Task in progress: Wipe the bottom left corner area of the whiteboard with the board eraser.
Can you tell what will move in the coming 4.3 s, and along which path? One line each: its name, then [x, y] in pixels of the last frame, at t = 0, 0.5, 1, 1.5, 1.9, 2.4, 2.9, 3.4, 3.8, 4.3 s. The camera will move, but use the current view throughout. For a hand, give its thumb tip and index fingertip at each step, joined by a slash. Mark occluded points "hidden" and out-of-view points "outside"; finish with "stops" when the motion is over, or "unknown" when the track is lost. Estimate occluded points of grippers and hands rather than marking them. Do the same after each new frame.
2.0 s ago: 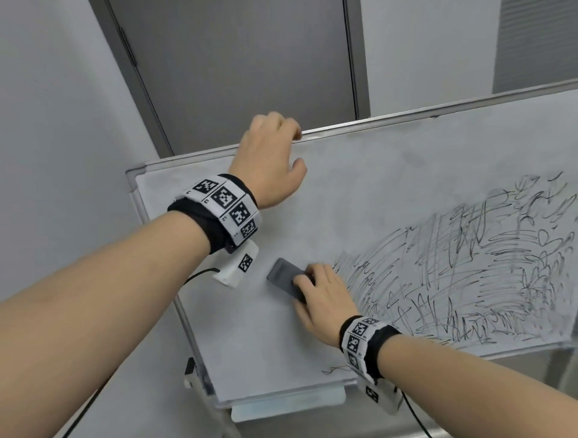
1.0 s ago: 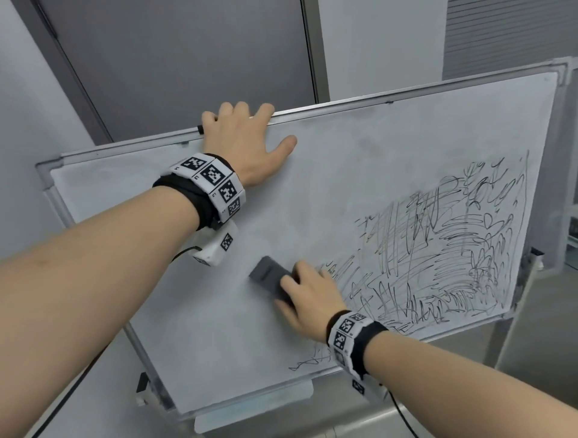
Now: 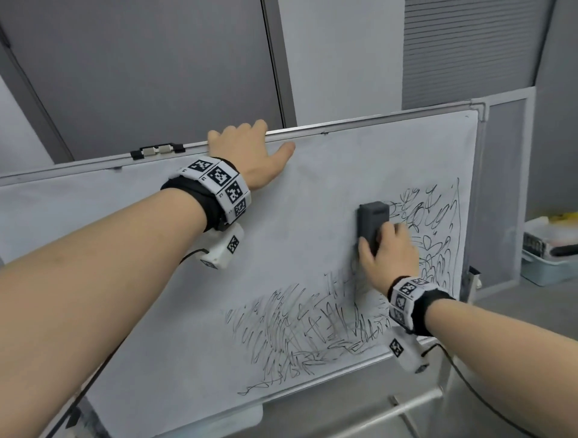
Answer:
dark grey board eraser: [373, 226] [280, 262] [400, 218] [406, 185] [381, 202] [429, 191] [423, 193] [440, 173] [446, 191] [441, 243]
left hand: [289, 143]/[259, 141] [320, 114]/[288, 137] [340, 114]/[316, 136] [358, 114]/[331, 134] [359, 115]/[329, 132] [358, 117]/[329, 130] [361, 119]/[328, 131] [360, 120]/[327, 132] stops
right hand: [362, 241]/[379, 242] [290, 284]/[297, 272] [393, 235]/[410, 232] [402, 206]/[411, 178] [379, 223]/[385, 194] [418, 208]/[436, 181] [415, 209]/[434, 183] [430, 185]/[453, 163] [435, 198]/[459, 181] [430, 251]/[446, 237]

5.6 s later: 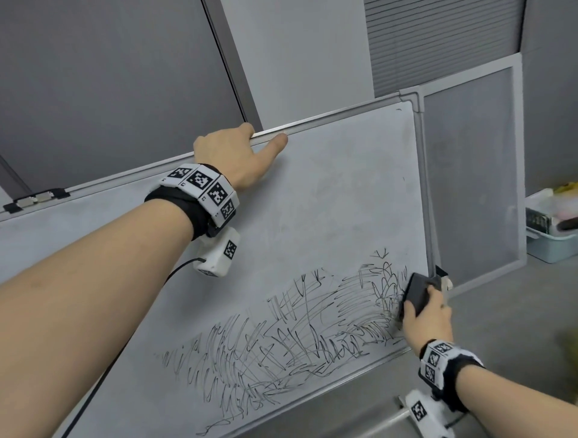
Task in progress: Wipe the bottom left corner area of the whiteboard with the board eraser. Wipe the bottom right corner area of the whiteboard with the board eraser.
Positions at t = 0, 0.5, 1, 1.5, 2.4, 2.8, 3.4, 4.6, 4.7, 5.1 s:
dark grey board eraser: [418, 295] [405, 251] [402, 271] [395, 298] [420, 324] [405, 337] [394, 317] [256, 259] [232, 274] [249, 367]
left hand: [282, 137]/[247, 151] [279, 137]/[246, 151] [275, 136]/[244, 148] [274, 138]/[244, 148] [272, 142]/[249, 142] [275, 143]/[250, 144] [277, 142]/[250, 145] [181, 156]/[156, 143] [155, 165]/[128, 157] [164, 196]/[131, 177]
right hand: [408, 301]/[428, 287] [396, 261]/[419, 244] [394, 273]/[409, 273] [388, 298]/[390, 313] [417, 324]/[439, 332] [399, 334]/[431, 344] [383, 319]/[410, 318] [276, 271]/[255, 245] [255, 283]/[231, 260] [274, 358]/[242, 355]

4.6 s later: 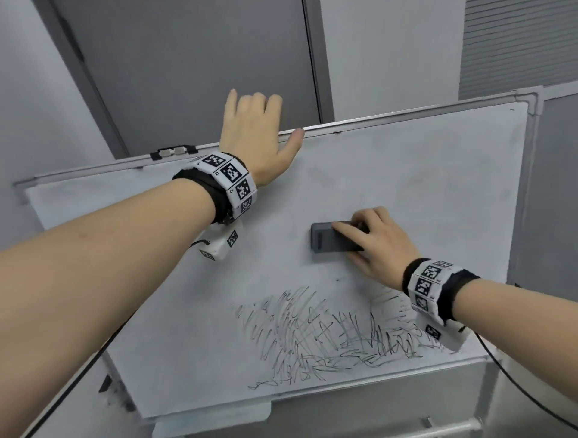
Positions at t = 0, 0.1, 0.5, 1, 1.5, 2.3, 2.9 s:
dark grey board eraser: [336, 237] [313, 246] [308, 337] [279, 352] [240, 336] [251, 357] [224, 380]
left hand: [297, 129]/[272, 116] [273, 135]/[247, 125] [271, 165]/[241, 144] [261, 168]/[240, 150] [256, 166]/[239, 147] [255, 172]/[241, 147] [168, 307]/[164, 296]
right hand: [353, 252]/[338, 223] [331, 259]/[315, 233] [333, 334]/[304, 324] [302, 354]/[278, 349] [266, 338]/[239, 336] [276, 357]/[252, 359] [245, 378]/[232, 383]

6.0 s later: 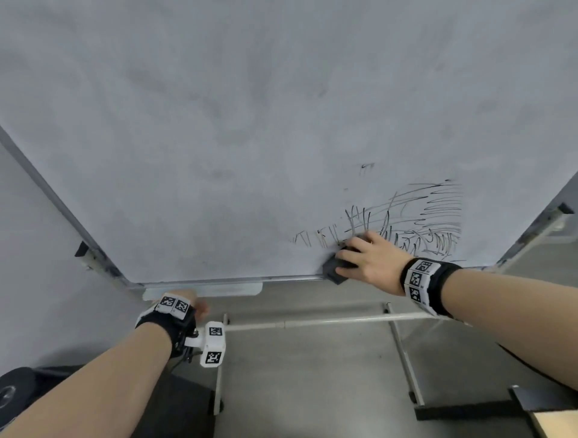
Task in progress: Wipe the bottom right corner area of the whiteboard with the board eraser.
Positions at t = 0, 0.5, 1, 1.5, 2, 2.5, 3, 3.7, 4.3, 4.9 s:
dark grey board eraser: [341, 266] [296, 254] [284, 240] [280, 240] [360, 233] [336, 213] [335, 182] [348, 196] [388, 212] [502, 228]
left hand: [197, 295]/[202, 298] [258, 273]/[245, 288] [330, 111]/[333, 116] outside outside outside outside outside outside outside
right hand: [361, 267]/[342, 268] [318, 268]/[311, 252] [292, 265]/[299, 247] [280, 267]/[301, 261] [351, 252]/[375, 248] [330, 234]/[354, 231] [323, 205]/[348, 207] [339, 217]/[361, 216] [375, 230]/[398, 232] [483, 241]/[509, 252]

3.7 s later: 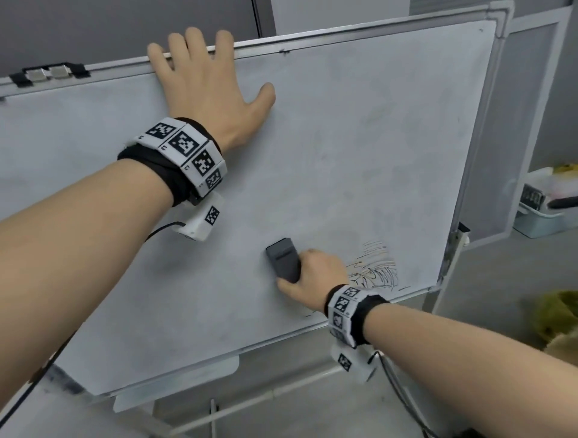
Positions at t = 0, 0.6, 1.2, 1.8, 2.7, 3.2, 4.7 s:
dark grey board eraser: [284, 260] [324, 264] [419, 253] [282, 308] [385, 290] [397, 284] [175, 295]
left hand: [265, 83]/[217, 54] [267, 83]/[216, 55] [265, 87]/[218, 58] [257, 87]/[219, 56] [263, 81]/[220, 52] [266, 81]/[221, 54] [110, 83]/[81, 96]
right hand: [281, 281]/[300, 275] [316, 283]/[336, 279] [408, 267]/[429, 272] [281, 328]/[295, 320] [373, 306]/[392, 294] [385, 299]/[406, 288] [203, 293]/[179, 280]

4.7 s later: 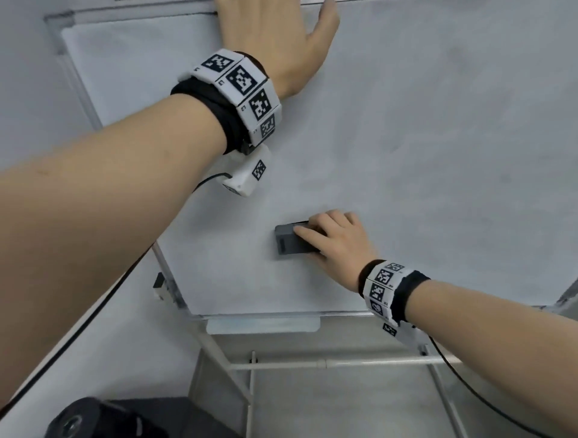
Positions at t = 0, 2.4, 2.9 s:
dark grey board eraser: [299, 238] hidden [265, 319]

